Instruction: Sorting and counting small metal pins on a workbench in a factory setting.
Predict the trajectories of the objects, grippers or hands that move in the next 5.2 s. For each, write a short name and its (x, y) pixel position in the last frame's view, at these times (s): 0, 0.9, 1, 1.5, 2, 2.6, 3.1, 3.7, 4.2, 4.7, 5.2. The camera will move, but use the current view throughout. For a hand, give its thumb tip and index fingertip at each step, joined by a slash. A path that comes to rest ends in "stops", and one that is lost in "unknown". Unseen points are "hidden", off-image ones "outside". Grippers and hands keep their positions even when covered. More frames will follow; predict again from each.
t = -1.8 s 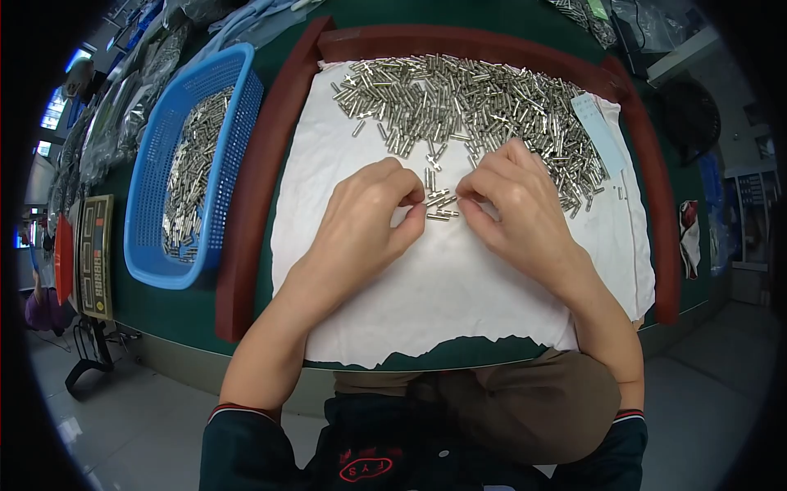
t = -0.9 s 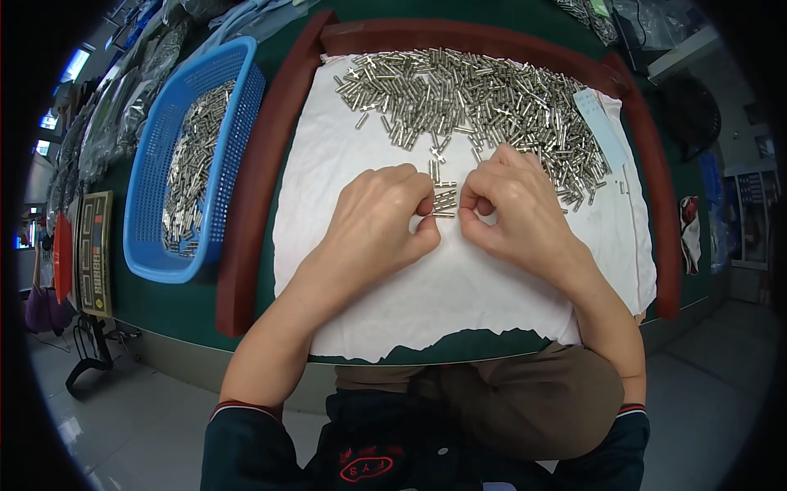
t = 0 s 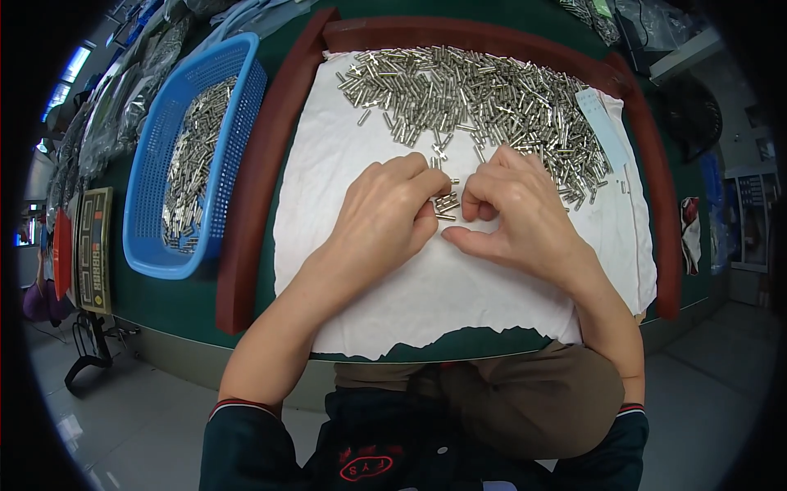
left hand: (420, 204)/(432, 192) (421, 205)/(417, 199) (422, 201)/(418, 196) (425, 202)/(430, 193) (422, 207)/(427, 202) (418, 201)/(424, 195) (416, 197)/(422, 190) (410, 189)/(417, 182) (408, 189)/(415, 182) (413, 193)/(419, 184) (432, 216)/(435, 199)
right hand: (462, 223)/(477, 217) (476, 201)/(486, 202) (475, 196)/(486, 197) (465, 195)/(483, 198) (460, 208)/(486, 211) (452, 216)/(491, 218) (454, 217)/(490, 219) (475, 192)/(470, 179) (480, 198)/(458, 185) (474, 200)/(466, 187) (460, 217)/(465, 200)

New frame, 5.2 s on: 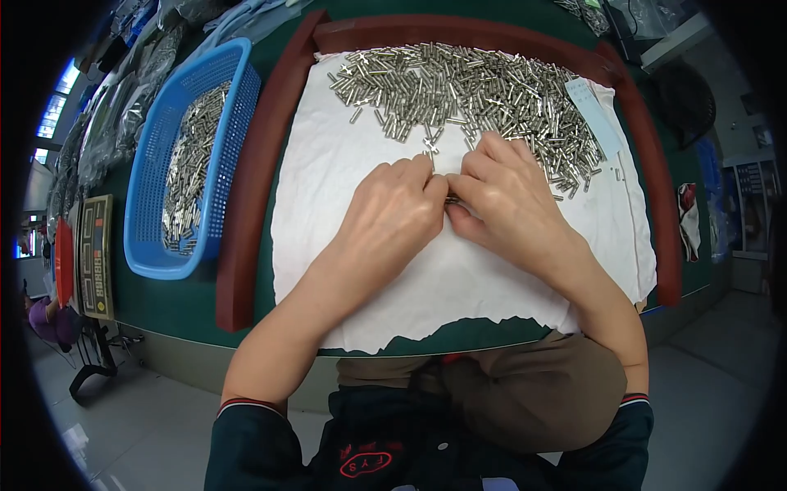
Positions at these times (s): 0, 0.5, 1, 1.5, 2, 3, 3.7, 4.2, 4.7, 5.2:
small bunch of metal pins: (450, 198) (448, 194) (449, 200) (464, 187) (467, 189) hidden hidden hidden hidden hidden
small bunch of metal pins: hidden hidden hidden hidden hidden hidden (429, 156) (437, 173) (441, 178) (443, 185)
left hand: (426, 210)/(429, 193) (425, 210)/(428, 198) (423, 212)/(426, 207) (430, 204)/(432, 197) (433, 205)/(431, 203) (329, 160)/(329, 150) (430, 174)/(424, 152) (424, 185)/(432, 161) (417, 175)/(425, 166) (407, 173)/(419, 160)
right hand: (454, 210)/(458, 193) (457, 206)/(461, 200) (456, 207)/(463, 203) (464, 197)/(466, 193) (466, 195)/(462, 189) (465, 99)/(462, 90) (446, 148)/(439, 146) (457, 178)/(454, 166) (481, 154)/(483, 151) (466, 164)/(465, 161)

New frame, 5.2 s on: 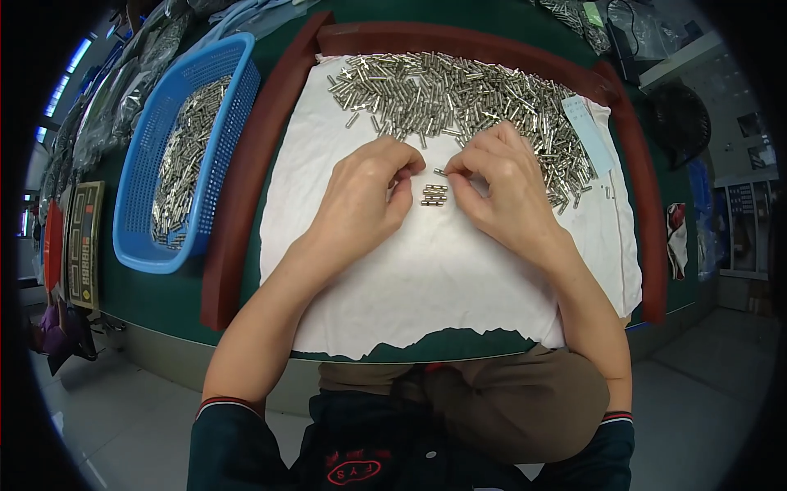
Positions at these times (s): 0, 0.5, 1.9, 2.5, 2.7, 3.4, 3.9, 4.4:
left hand: (398, 181)/(412, 169) (401, 192)/(402, 187) (405, 186)/(406, 179) (389, 185)/(396, 179) stops
right hand: (458, 175)/(457, 173) (463, 199)/(470, 198) (456, 184)/(460, 178) (465, 224)/(442, 208) (464, 219)/(442, 203) (464, 203)/(445, 183) (471, 210)/(443, 189) (469, 217)/(441, 198)

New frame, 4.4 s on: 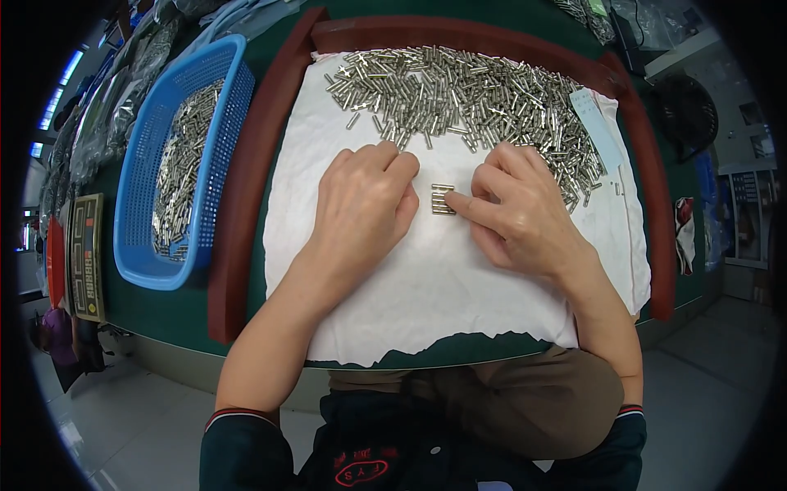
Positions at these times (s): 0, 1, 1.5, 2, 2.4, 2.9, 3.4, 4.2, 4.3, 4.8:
left hand: (399, 188)/(404, 181) (398, 188)/(404, 179) (398, 186)/(404, 178) (411, 192)/(421, 170) (423, 211)/(437, 180) (425, 209)/(428, 198) (423, 212)/(431, 198) (422, 206)/(436, 190) stops
right hand: (477, 217)/(449, 200) (473, 235)/(460, 226) (480, 212)/(454, 196) (471, 204)/(462, 175) (452, 212)/(460, 189) (454, 205)/(463, 203) (455, 207)/(462, 206) (460, 204)/(463, 203) stops

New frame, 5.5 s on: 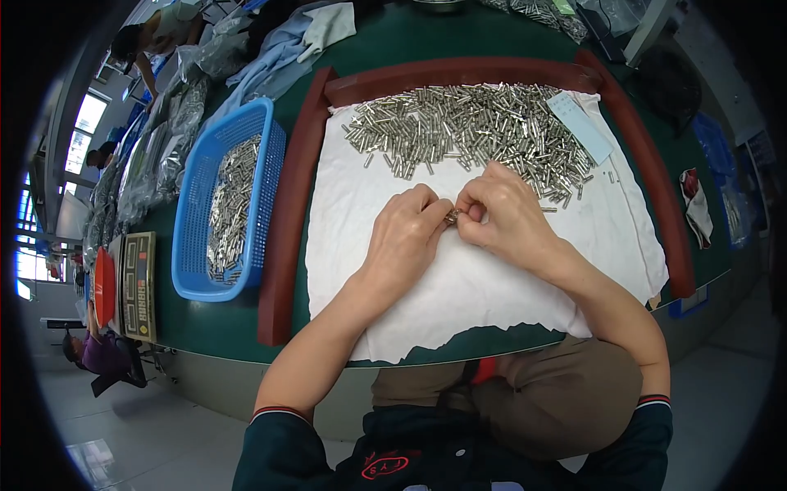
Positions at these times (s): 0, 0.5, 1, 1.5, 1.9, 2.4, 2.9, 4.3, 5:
small bunch of metal pins: (451, 217) (263, 198) hidden hidden hidden hidden hidden hidden hidden
small bunch of metal pins: hidden hidden hidden (404, 170) (459, 203) (453, 201) (454, 206) stops
left hand: (440, 220)/(446, 209) (264, 199)/(260, 188) (365, 186)/(350, 176) (407, 179)/(394, 163) (444, 210)/(449, 191) (431, 218)/(427, 204) (434, 206)/(437, 198) (428, 200)/(441, 185) (435, 212)/(432, 207)
right hand: (463, 219)/(468, 216) (461, 195)/(453, 178) (461, 192)/(452, 181) (466, 188)/(458, 180) (478, 198)/(477, 195) (471, 211)/(474, 208) (470, 208)/(463, 199) (473, 197)/(464, 189) (478, 214)/(479, 212)

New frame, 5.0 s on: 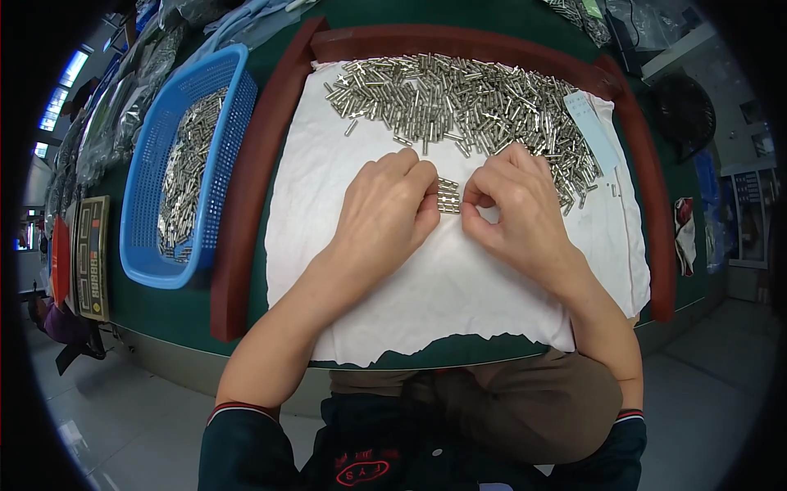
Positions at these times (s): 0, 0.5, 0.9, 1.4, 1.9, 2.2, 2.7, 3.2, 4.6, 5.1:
small bunch of metal pins: (449, 196) (447, 196) (447, 197) (447, 202) (447, 204) (448, 203) (447, 211) (445, 217) (445, 213) (447, 203)
left hand: (422, 198)/(420, 193) (422, 190)/(406, 189) (407, 197)/(414, 185) (397, 201)/(409, 189) (398, 202)/(410, 190) (407, 203)/(423, 190) stops
right hand: (470, 208)/(473, 205) (460, 195)/(490, 202) (477, 214)/(471, 202) (480, 222)/(454, 205) (483, 215)/(456, 196) (483, 210)/(460, 182) (479, 216)/(459, 200) (482, 220)/(457, 206) (480, 240)/(448, 230) (489, 226)/(477, 220)

